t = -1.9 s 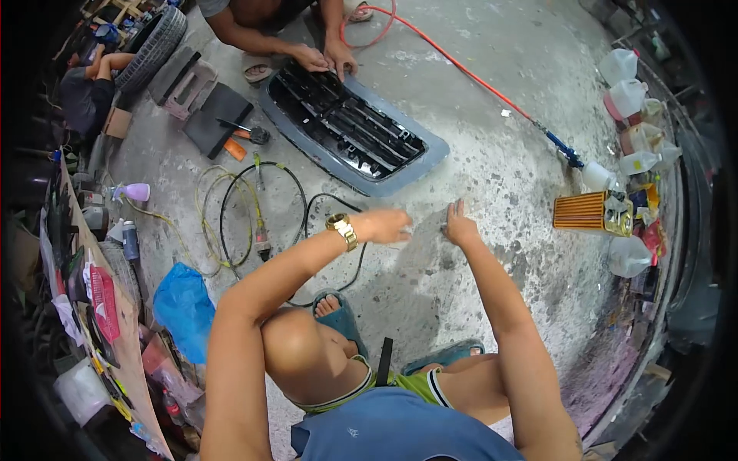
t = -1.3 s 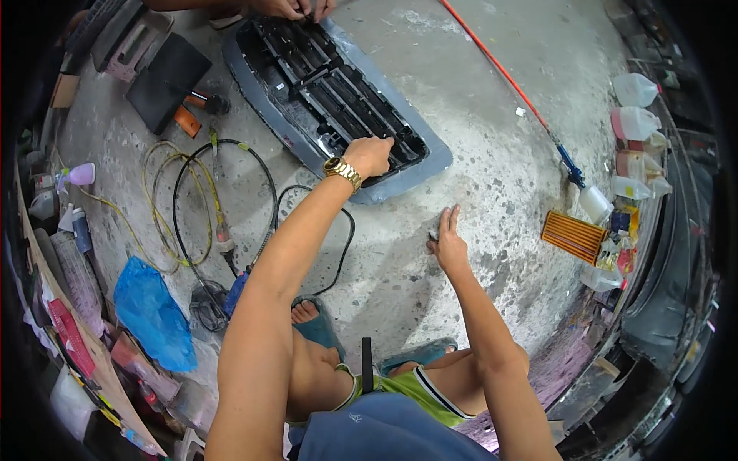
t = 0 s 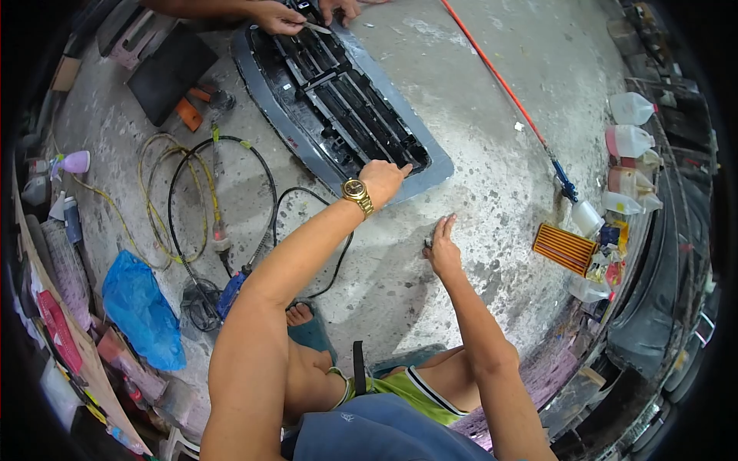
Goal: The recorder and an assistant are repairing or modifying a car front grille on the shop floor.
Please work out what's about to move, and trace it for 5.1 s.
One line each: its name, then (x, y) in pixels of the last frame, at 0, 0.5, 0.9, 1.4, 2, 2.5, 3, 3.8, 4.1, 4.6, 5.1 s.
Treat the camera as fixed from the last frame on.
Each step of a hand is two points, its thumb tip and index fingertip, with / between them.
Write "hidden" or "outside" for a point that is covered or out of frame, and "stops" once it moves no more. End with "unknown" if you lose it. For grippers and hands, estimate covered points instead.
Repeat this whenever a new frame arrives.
left hand: (387, 182)/(410, 165) (390, 175)/(410, 165) (386, 172)/(394, 148) (337, 110)/(340, 87) (338, 108)/(342, 82) (347, 123)/(356, 96) (348, 127)/(358, 98) (379, 169)/(399, 155) (381, 178)/(408, 167) (394, 176)/(394, 176) (412, 163)/(407, 163)

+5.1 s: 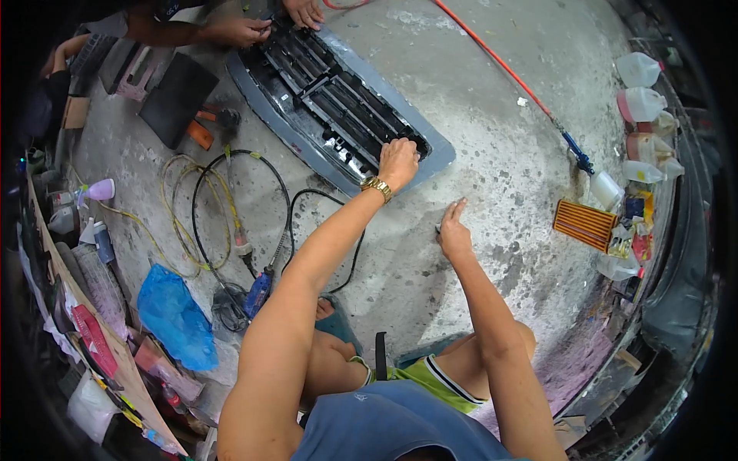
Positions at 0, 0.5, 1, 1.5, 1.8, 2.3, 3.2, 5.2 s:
small crumpled gray cloth: (438, 228) (436, 226) (446, 214) (472, 244) (476, 257) (530, 201) (504, 227) (491, 227)
left hand: (415, 152)/(411, 153) (362, 222)/(349, 224) (429, 347)/(424, 319) (486, 276)/(478, 245) (510, 316)/(496, 272) (459, 397)/(468, 361) (434, 386)/(441, 361) unknown
right hand: (445, 233)/(456, 203) (442, 234)/(454, 201) (440, 229)/(452, 208) (482, 273)/(473, 231) (503, 247)/(477, 247) (540, 178)/(540, 169) (505, 213)/(505, 218) (489, 218)/(491, 224)

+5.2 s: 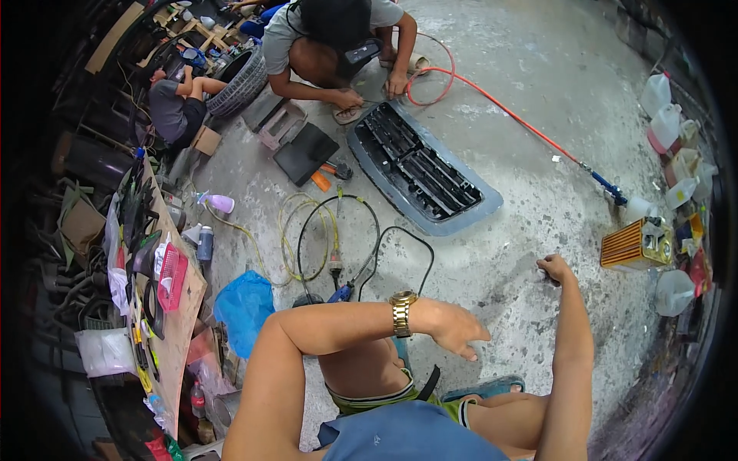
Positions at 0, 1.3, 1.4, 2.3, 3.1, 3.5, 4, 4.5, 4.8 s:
right hand: (540, 261)/(543, 269) (539, 267)/(544, 272) (539, 266)/(544, 271) (541, 264)/(544, 270) (541, 259)/(546, 267) (540, 267)/(544, 273) (535, 266)/(537, 253) (548, 256)/(552, 267) (544, 262)/(549, 263)

